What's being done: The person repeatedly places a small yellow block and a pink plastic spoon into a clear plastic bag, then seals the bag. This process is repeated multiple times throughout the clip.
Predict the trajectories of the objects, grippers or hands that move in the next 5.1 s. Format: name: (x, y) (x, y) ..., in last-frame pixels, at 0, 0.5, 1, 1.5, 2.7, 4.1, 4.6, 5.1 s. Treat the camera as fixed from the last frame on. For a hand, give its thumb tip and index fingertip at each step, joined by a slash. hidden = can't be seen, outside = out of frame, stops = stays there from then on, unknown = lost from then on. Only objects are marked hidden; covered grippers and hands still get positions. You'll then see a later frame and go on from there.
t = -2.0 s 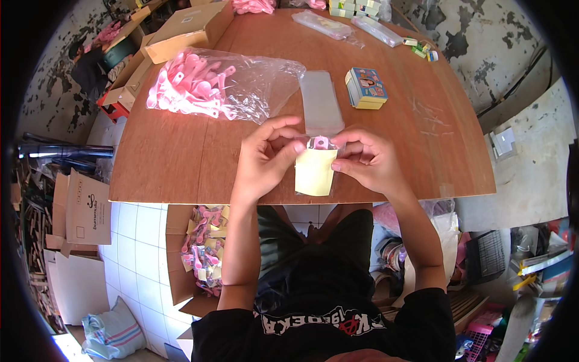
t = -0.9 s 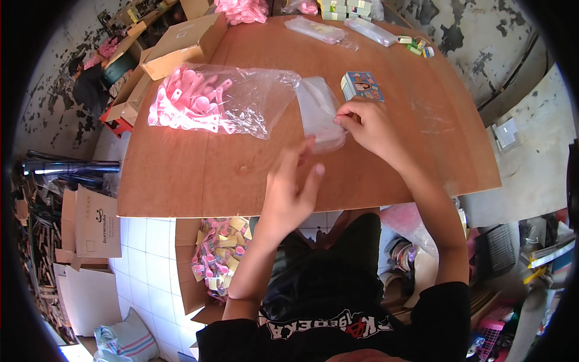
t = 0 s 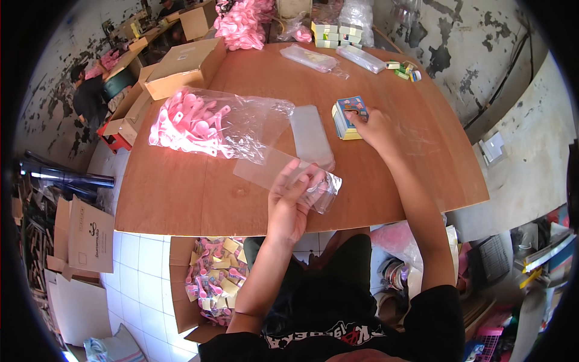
small clear plastic bag: (288, 179) (272, 180) (276, 178) (303, 182) (297, 187) (317, 185) (314, 186) (283, 190)
blue printed card with yellow back: (353, 110) (355, 172) (334, 194) (320, 195) (304, 187) (310, 183) (307, 181) (273, 184)
left hand: (302, 176)/(300, 162) (300, 177)/(289, 161) (305, 178)/(293, 163) (317, 185)/(307, 169) (328, 196)/(328, 178) (309, 176)/(311, 155) (313, 180)/(314, 156) (277, 178)/(279, 160)
right hand: (352, 115)/(364, 116) (366, 172)/(371, 159) (342, 196)/(348, 183) (336, 204)/(336, 186) (334, 199)/(340, 182) (329, 197)/(328, 194) (329, 198)/(328, 199) (317, 204)/(321, 182)

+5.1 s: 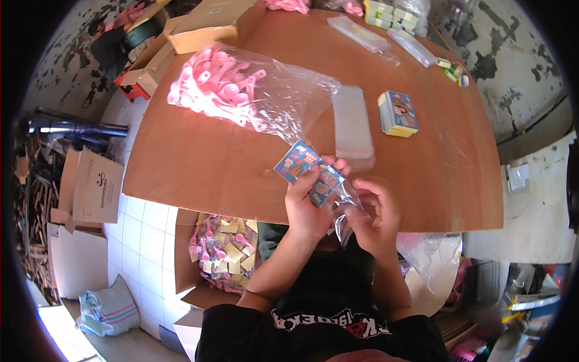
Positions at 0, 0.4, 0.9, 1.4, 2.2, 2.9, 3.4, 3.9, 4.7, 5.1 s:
small clear plastic bag: (321, 187) (298, 197) (306, 194) (299, 194) (303, 192) (302, 196) (326, 199) (368, 209) (388, 206) (388, 221)
blue printed card with yellow back: (308, 174) (282, 182) (287, 177) (282, 178) (280, 182) (281, 188) (305, 185) (358, 199) (384, 227) (377, 243)
pink plastic spoon: hidden hidden hidden hidden (363, 220) (340, 200) (341, 203) (372, 205) (389, 201) (383, 225)
pink plastic spoon: hidden hidden hidden (286, 103) (337, 113) stops
left hand: (314, 169)/(318, 148) (287, 177)/(287, 159) (295, 175)/(295, 160) (289, 175)/(295, 161) (285, 177)/(286, 157) (266, 183)/(289, 164) (300, 179)/(326, 168) (358, 185)/(376, 183) (399, 190)/(398, 162) (383, 189)/(389, 181)
right hand: (352, 205)/(361, 183) (336, 133)/(331, 119) (273, 86)/(250, 83) (315, 108)/(317, 106) (385, 234)/(380, 226) (372, 215)/(367, 201) (372, 226)/(374, 212) (396, 222)/(399, 215) (407, 176)/(407, 174) (410, 202)/(417, 197)

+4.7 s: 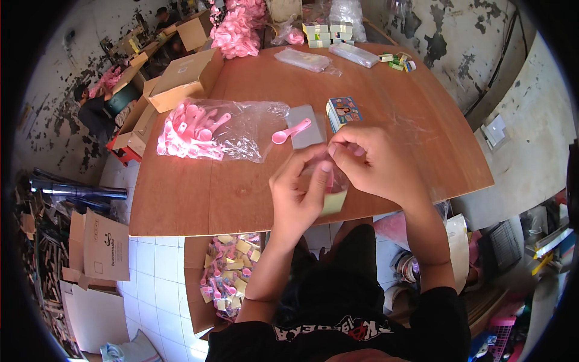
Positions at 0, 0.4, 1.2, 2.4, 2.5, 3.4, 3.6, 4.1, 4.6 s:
small clear plastic bag: (329, 181) (331, 192) (326, 197) (316, 172) (315, 176) (312, 206) (313, 208) (310, 202) (260, 271)
blue printed card with yellow back: (332, 201) (327, 214) (316, 217) (323, 186) (318, 186) (313, 215) (314, 218) (310, 213) (259, 278)
pink plastic spoon: (328, 177) (327, 197) (318, 208) (316, 174) (316, 173) (314, 181) (316, 185) (312, 183) (265, 264)
left hand: (334, 165)/(324, 143) (320, 168)/(326, 162) (304, 189)/(308, 175) (318, 181)/(291, 140) (319, 180)/(301, 144) (295, 179)/(299, 171) (294, 185)/(300, 179) (299, 192)/(296, 178) (258, 271)/(263, 254)
right hand: (336, 151)/(338, 151) (340, 168)/(342, 161) (421, 108)/(418, 110) (320, 162)/(321, 155) (318, 163)/(318, 156) (333, 172)/(326, 167) (337, 180)/(328, 177) (332, 188)/(328, 179) (330, 189)/(328, 181)

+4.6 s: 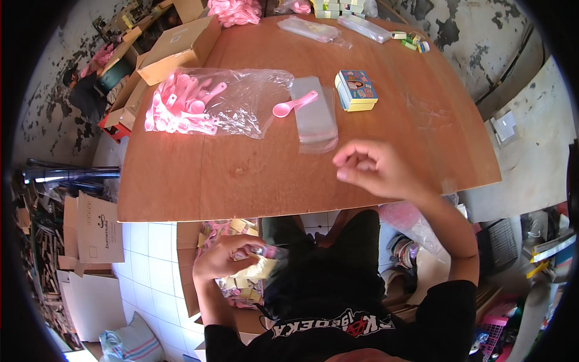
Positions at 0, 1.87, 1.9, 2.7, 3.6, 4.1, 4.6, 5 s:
small clear plastic bag: (314, 114) (310, 112) (311, 111) (327, 97) (304, 189) (283, 178) (280, 182) (309, 182)
blue printed card with yellow back: (357, 85) (357, 85) (357, 85) (357, 85) (355, 85) (356, 82) (355, 83) (321, 130)
left hand: (255, 259)/(260, 241) (292, 167)/(299, 146) (292, 167)/(298, 146) (306, 166)/(313, 146) (299, 177)/(300, 164) (278, 161)/(275, 142) (274, 158)/(267, 137) (305, 167)/(300, 142)
right hand: (342, 174)/(338, 164) (324, 133)/(325, 131) (324, 132)/(326, 130) (362, 87)/(360, 86) (371, 100)/(367, 88) (378, 80)/(377, 76) (380, 87)/(379, 81) (357, 116)/(358, 110)

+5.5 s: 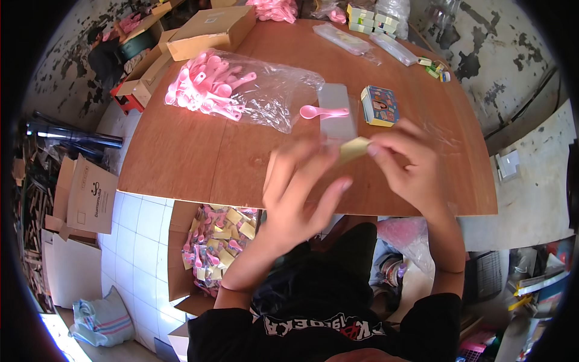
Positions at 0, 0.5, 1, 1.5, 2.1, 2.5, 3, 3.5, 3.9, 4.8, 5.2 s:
pink plastic spoon: (324, 112) (324, 112) (324, 112) (324, 112) (324, 112) (324, 112) (324, 111) (300, 191) (284, 173) (371, 114) (355, 186)
small clear plastic bag: (319, 173) (299, 165) (316, 173) (322, 182) (309, 188) (239, 186) (229, 178) (248, 171) (273, 170) (376, 112) (358, 194)
blue printed card with yellow back: (354, 148) (344, 184) (336, 183) (332, 190) (300, 182) (216, 178) (209, 173) (226, 166) (253, 164) (369, 116) (354, 219)
left hand: (341, 183)/(336, 153) (318, 161)/(329, 136) (341, 174)/(346, 155) (321, 173)/(328, 147) (307, 185)/(316, 161) (214, 173)/(218, 151) (198, 163)/(206, 147) (216, 157)/(223, 137) (252, 157)/(258, 137) (302, 170)/(285, 135) (352, 167)/(356, 149)
right hand: (377, 146)/(376, 141) (373, 202)/(369, 185) (364, 196)/(366, 182) (349, 198)/(348, 194) (325, 200)/(334, 188) (321, 158)/(318, 149) (330, 121)/(334, 118) (311, 201)/(302, 197) (318, 189)/(313, 162) (395, 109)/(399, 103) (359, 142)/(375, 151)

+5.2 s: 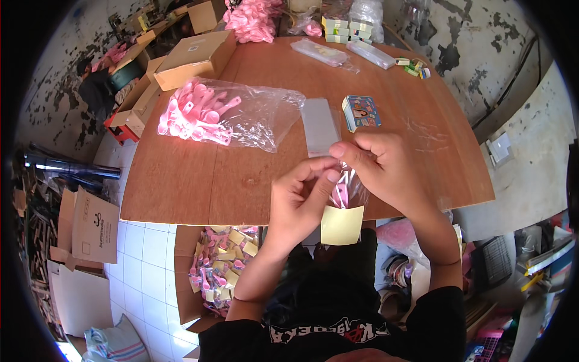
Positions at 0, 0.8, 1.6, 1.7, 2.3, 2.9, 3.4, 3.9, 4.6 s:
pink plastic spoon: (340, 194) hidden (319, 221) (320, 221) (321, 209) (318, 181) (319, 181) (323, 187) (275, 271)
small clear plastic bag: (344, 201) (342, 204) (332, 212) (333, 212) (333, 200) (321, 179) (324, 204) (326, 209) (267, 276)
blue printed card with yellow back: (342, 224) hidden (317, 238) (318, 238) (321, 226) (320, 203) (324, 215) (324, 218) (262, 283)
left hand: (335, 176)/(337, 159) (330, 199)/(341, 186) (317, 198)/(322, 182) (318, 197)/(323, 182) (315, 187)/(315, 168) (310, 175)/(313, 161) (306, 180)/(311, 172) (305, 182)/(313, 181) (265, 276)/(277, 265)
right hand: (337, 153)/(355, 159) (359, 186)/(355, 178) (440, 106)/(442, 106) (429, 112)/(428, 112) (418, 96)/(417, 85) (330, 176)/(324, 171) (345, 178)/(337, 173) (354, 193)/(343, 187) (354, 176)/(350, 157)

